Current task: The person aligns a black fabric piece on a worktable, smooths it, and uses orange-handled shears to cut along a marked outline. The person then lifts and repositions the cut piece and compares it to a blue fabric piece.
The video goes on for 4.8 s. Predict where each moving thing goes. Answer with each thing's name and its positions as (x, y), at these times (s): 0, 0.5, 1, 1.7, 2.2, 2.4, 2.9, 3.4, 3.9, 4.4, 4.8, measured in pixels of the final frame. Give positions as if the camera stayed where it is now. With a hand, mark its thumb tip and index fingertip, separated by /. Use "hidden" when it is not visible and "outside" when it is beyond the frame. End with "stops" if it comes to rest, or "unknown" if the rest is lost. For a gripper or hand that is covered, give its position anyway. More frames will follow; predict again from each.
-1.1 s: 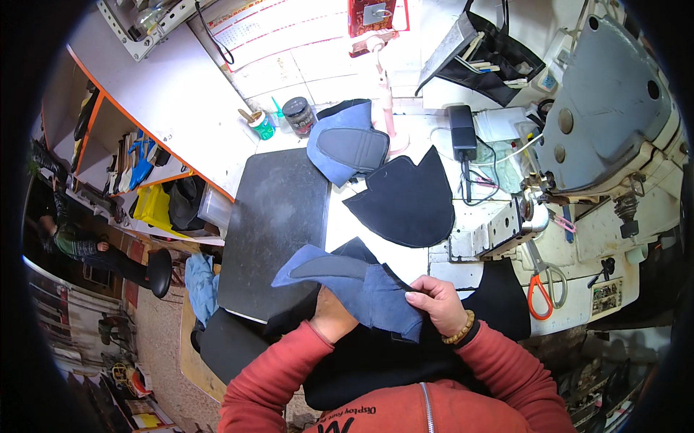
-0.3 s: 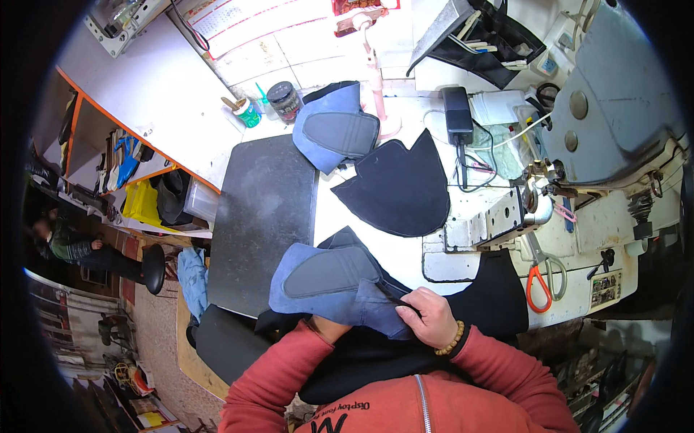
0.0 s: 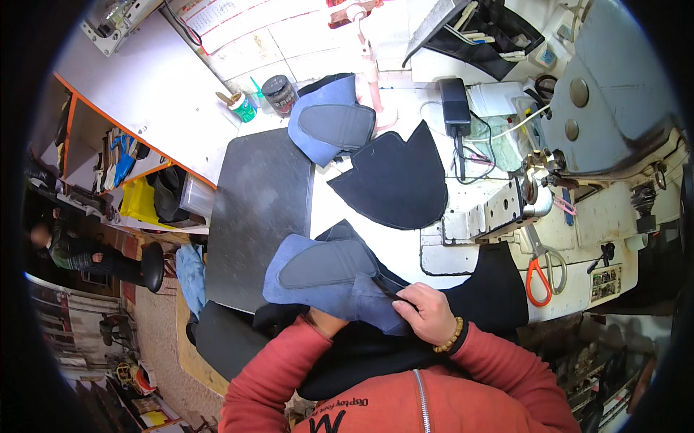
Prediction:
blue fabric shoe upper with dark grey panel: (334, 281) (342, 287) (336, 278) (336, 267) (336, 269) (334, 268) (336, 271) (334, 270) stops
left hand: (366, 287)/(361, 267) (363, 286)/(362, 265) (363, 281)/(358, 261) (362, 272)/(356, 254) (359, 280)/(352, 255) (361, 282)/(355, 257) (364, 282)/(359, 256) (360, 278)/(355, 253) (360, 293)/(356, 268) (350, 284)/(343, 266) (360, 297)/(355, 274)
right hand: (395, 304)/(399, 301) (404, 304)/(403, 294) (395, 299)/(393, 297) (386, 309)/(389, 288) (394, 304)/(396, 301) stops

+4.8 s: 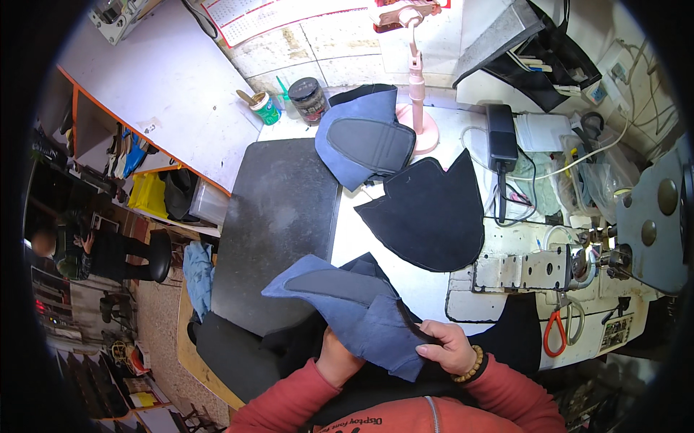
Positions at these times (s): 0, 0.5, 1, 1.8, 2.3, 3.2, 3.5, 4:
blue fabric shoe upper with dark grey panel: (348, 305) (344, 307) (353, 321) (377, 349) (382, 364) (456, 370) (469, 367) (461, 385)
left hand: (377, 334)/(375, 310) (378, 331)/(377, 310) (377, 335)/(380, 317) (386, 364)/(394, 334) (408, 370)/(419, 334) (432, 365)/(447, 349) (445, 363)/(457, 347) (435, 366)/(448, 346)
right hand: (416, 349)/(418, 344) (412, 353)/(417, 346) (422, 363)/(416, 345) (428, 386)/(438, 332) (421, 384)/(436, 349) (499, 388)/(508, 379) (503, 380)/(514, 369) (504, 384)/(510, 365)

